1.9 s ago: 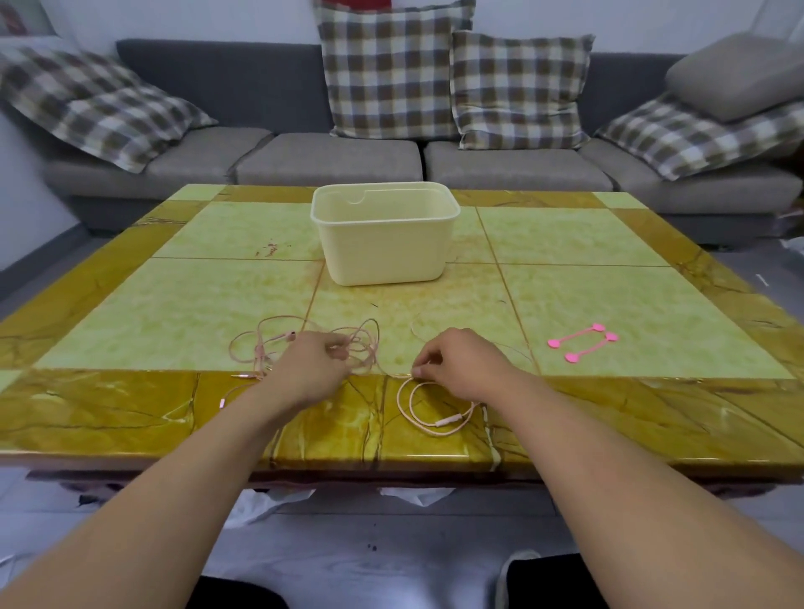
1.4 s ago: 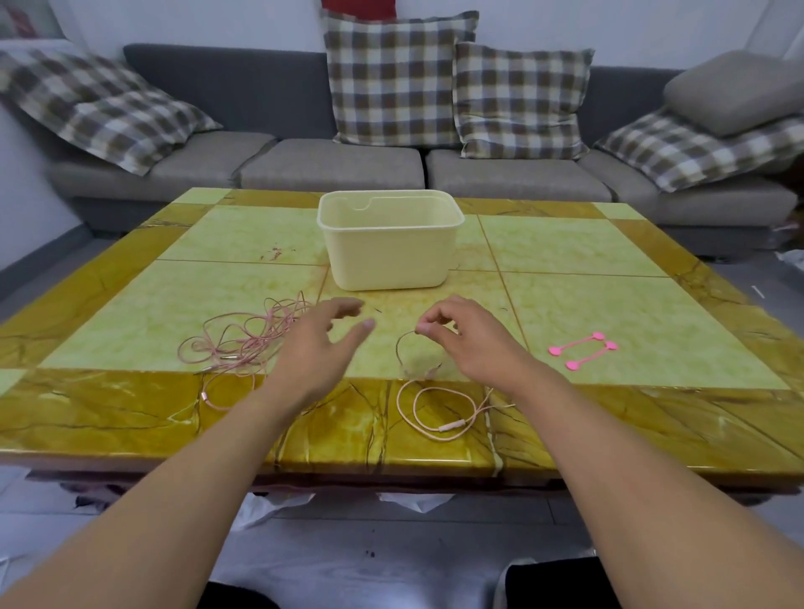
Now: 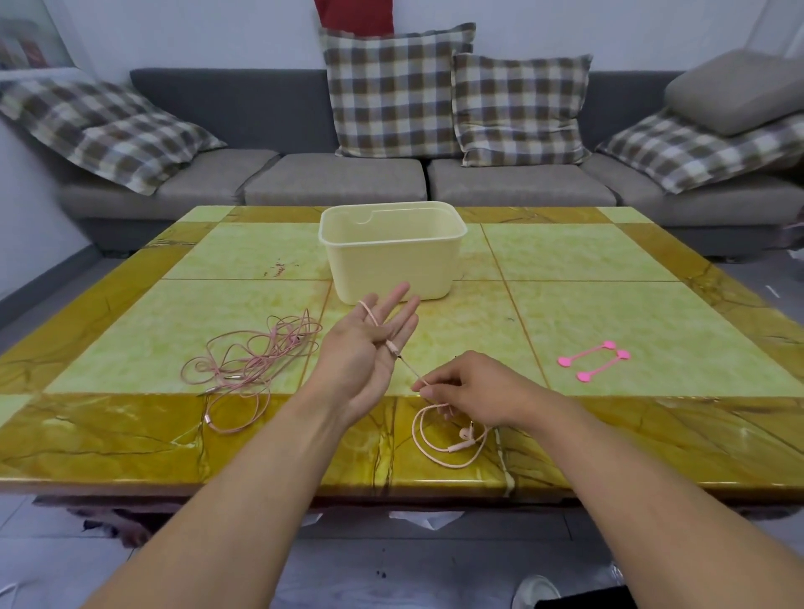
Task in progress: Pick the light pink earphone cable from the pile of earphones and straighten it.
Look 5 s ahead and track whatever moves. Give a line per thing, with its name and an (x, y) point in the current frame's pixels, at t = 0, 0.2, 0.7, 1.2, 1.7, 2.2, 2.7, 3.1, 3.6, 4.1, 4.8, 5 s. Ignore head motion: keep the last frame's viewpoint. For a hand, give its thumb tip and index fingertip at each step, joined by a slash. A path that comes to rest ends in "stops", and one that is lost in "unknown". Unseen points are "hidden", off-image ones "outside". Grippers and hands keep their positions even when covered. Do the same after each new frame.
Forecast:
light pink earphones: (442, 424) (440, 431) (473, 412) (481, 411) (473, 418) (458, 429) (467, 399) (467, 389) (458, 394) (408, 374) (452, 383) (417, 357)
left hand: (387, 328)/(379, 294) (362, 343)/(341, 290) (381, 372)/(406, 367) (412, 371)/(428, 398) (414, 317)/(432, 300) (389, 337)/(400, 310) (440, 340)/(443, 363) (434, 338)/(417, 361) (414, 304)/(446, 298) (380, 333)/(409, 331) (438, 323)/(483, 328) (399, 312)/(423, 294)
right hand: (420, 388)/(412, 390) (408, 401)/(400, 407) (446, 342)/(436, 342) (463, 315)/(465, 322) (435, 356)/(427, 359) (408, 381)/(409, 400) (443, 321)/(443, 328) (437, 336)/(435, 337) (437, 331)/(419, 338) (421, 372)/(420, 388) (432, 346)/(426, 374) (420, 380)/(421, 415)

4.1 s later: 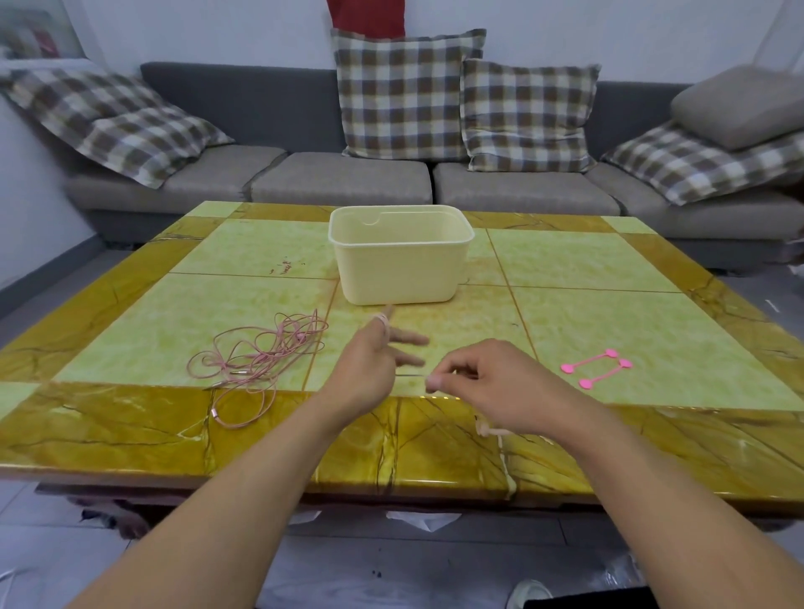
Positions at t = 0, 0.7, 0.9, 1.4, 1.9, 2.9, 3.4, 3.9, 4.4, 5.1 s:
light pink earphones: (415, 375) (459, 386) (424, 359) (431, 386) (434, 398) (437, 374) (415, 365) (398, 348) (426, 396) (425, 414)
left hand: (387, 334)/(416, 333) (447, 326)/(492, 333) (408, 314)/(433, 297) (427, 361)/(439, 407) (431, 317)/(420, 354) (420, 343)/(418, 408) (391, 298)/(397, 314) (393, 309)/(422, 296) (435, 339)/(450, 408) (443, 332)/(455, 436)
right hand: (428, 374)/(426, 389) (440, 348)/(433, 376) (427, 382)/(428, 416) (438, 368)/(450, 397) (441, 335)/(432, 360) (464, 359)/(473, 386) (436, 363)/(438, 392) (414, 396)/(429, 430) (430, 385)/(436, 376) (428, 395)/(442, 390)

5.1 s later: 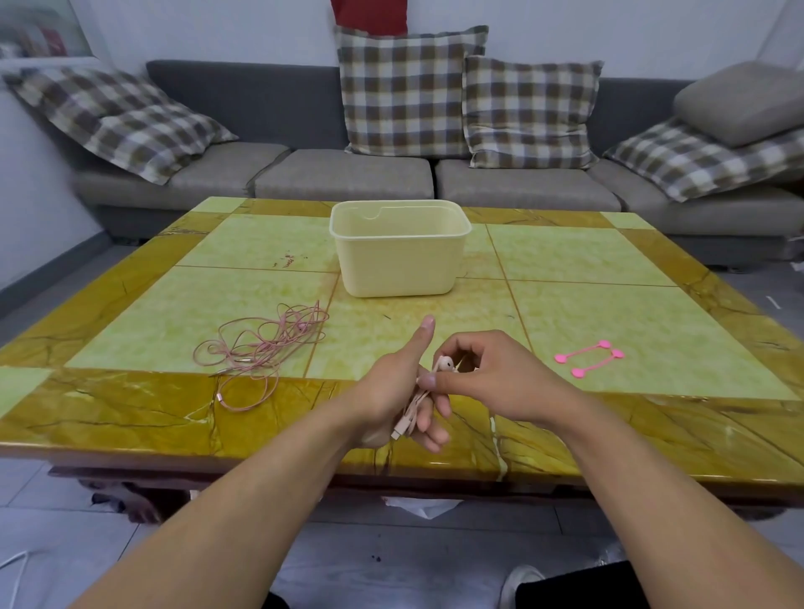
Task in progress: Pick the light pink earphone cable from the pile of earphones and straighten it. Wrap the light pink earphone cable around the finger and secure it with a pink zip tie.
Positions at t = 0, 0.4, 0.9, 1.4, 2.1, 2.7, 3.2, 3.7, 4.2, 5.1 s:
light pink earphones: (420, 396) (441, 382) (441, 379) (455, 376) (492, 394) (541, 365) (506, 351) (481, 363) (463, 323) (495, 357)
pink zip tie: (598, 363) (598, 363) (598, 363) (598, 363) (598, 363) (587, 370) (603, 311) (488, 345) (464, 336) (484, 361)
left hand: (437, 318)/(447, 416) (431, 331)/(450, 381) (425, 350)/(418, 338) (452, 387)/(453, 368) (492, 384)/(503, 410) (528, 353)/(525, 381) (496, 344)/(503, 373) (475, 351)/(508, 361) (451, 312)/(481, 330) (483, 339)/(487, 356)
right hand: (422, 378)/(436, 374) (429, 363)/(447, 370) (439, 358)/(442, 359) (448, 367)/(449, 369) (486, 380)/(496, 377) (594, 378)/(580, 371) (601, 303)/(598, 317) (484, 337)/(480, 344) (480, 347)/(470, 345) (505, 348)/(490, 339)

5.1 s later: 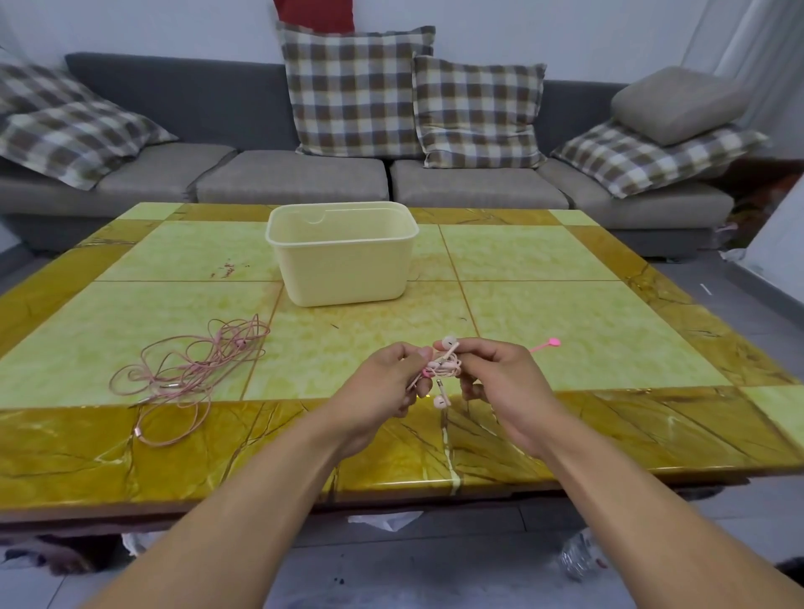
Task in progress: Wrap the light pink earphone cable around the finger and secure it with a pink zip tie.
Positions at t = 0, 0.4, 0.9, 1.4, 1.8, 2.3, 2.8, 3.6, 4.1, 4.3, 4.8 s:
light pink earphones: (442, 367) (456, 414) (441, 402) (431, 395) (404, 342) (448, 348) (454, 363) (430, 399) (437, 388) (439, 387) (426, 388)
pink zip tie: (430, 372) (449, 386) (450, 375) (435, 370) (407, 358) (424, 330) (444, 344) (429, 371) (437, 365) (438, 363) (428, 366)
left hand: (428, 348)/(433, 365) (456, 387)/(450, 409) (438, 374)/(432, 393) (435, 376)/(446, 375) (399, 331)/(419, 328) (428, 329)/(440, 337) (431, 339)/(444, 349) (429, 374)/(442, 375) (429, 361)/(441, 364) (428, 360)/(439, 362) (423, 348)/(440, 367)
right hand: (452, 356)/(436, 348) (451, 382)/(455, 371) (444, 381)/(446, 375) (442, 367)/(429, 368) (410, 370)/(404, 361) (436, 358)/(426, 332) (447, 370)/(447, 346) (425, 379)/(428, 369) (436, 372)/(435, 347) (435, 365)/(440, 348) (427, 375)/(430, 359)

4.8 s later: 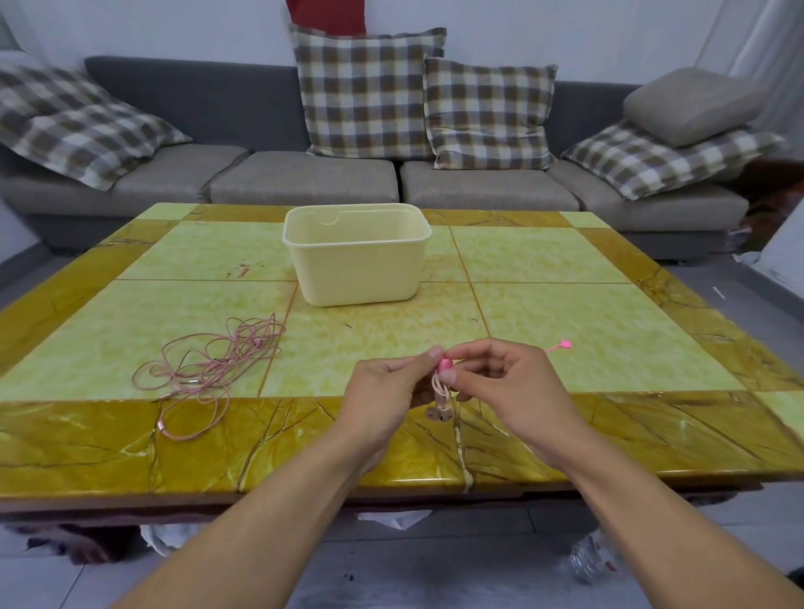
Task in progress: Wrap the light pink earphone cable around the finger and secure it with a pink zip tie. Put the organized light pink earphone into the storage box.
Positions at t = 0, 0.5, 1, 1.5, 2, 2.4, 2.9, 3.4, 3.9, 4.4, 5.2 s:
light pink earphones: (441, 387) (447, 385) (453, 377) (447, 368) (444, 384) (447, 373) (420, 369) (422, 333) (437, 325) (456, 319) (423, 318)
pink zip tie: (445, 365) (454, 370) (462, 369) (455, 363) (458, 379) (452, 378) (431, 375) (422, 339) (436, 329) (456, 317) (430, 309)
cream plastic storage box: (357, 255) (357, 255) (357, 255) (357, 255) (357, 255) (357, 255) (357, 255) (357, 255) (361, 242) (406, 304) (412, 317)
left hand: (439, 348)/(454, 367) (451, 383)/(446, 351) (457, 399)/(450, 345) (457, 374)/(429, 335) (449, 381)/(443, 358) (454, 388)/(448, 374) (417, 381)/(417, 369) (369, 266)/(363, 278) (343, 273)/(348, 276) (384, 368)/(390, 368) (382, 378)/(397, 380)
right hand: (442, 375)/(445, 359) (450, 374)/(455, 368) (460, 365)/(458, 375) (452, 364)/(454, 369) (464, 336)/(465, 343) (458, 360)/(461, 357) (438, 367)/(438, 357) (433, 336)/(438, 321) (441, 321)/(449, 303) (446, 291)/(445, 277) (442, 319)/(414, 301)

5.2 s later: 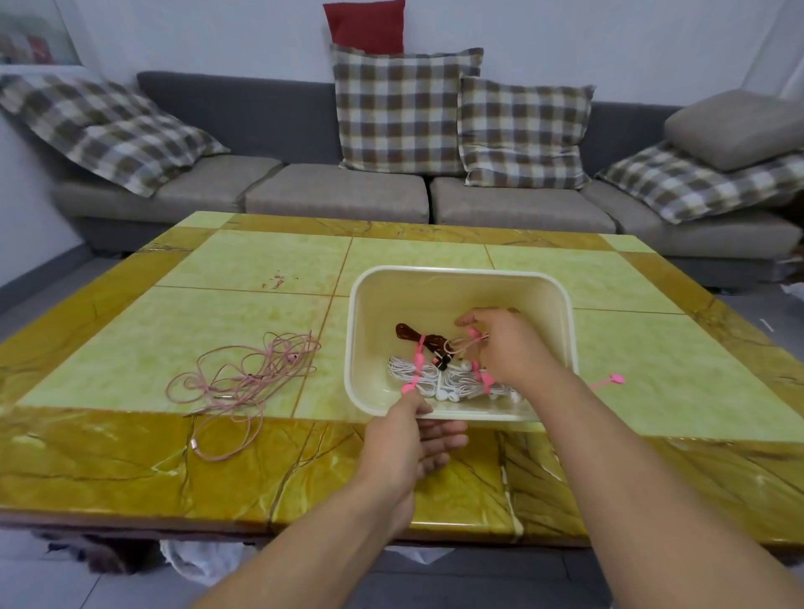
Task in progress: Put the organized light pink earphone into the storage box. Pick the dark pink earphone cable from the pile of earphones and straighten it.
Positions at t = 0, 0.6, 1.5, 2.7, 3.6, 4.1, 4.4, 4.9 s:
dark pink earphones: (245, 380) (245, 380) (347, 398) (458, 401) (443, 393) (364, 376) (367, 383) (362, 377)
cream plastic storage box: (460, 344) (436, 326) (392, 291) stops
left hand: (426, 409)/(442, 411) (391, 325)/(412, 340) (351, 358)/(345, 371) (237, 370)/(229, 340) (420, 384)/(408, 395) (285, 309)/(318, 330) (335, 311)/(360, 325) (320, 313)/(322, 309)
right hand: (486, 345)/(457, 325) (464, 332)/(463, 324) (397, 310)/(397, 302) (574, 347)/(556, 342) (588, 278)/(553, 348) (548, 329)/(549, 362) (478, 366)/(471, 323) (450, 350)/(441, 352)

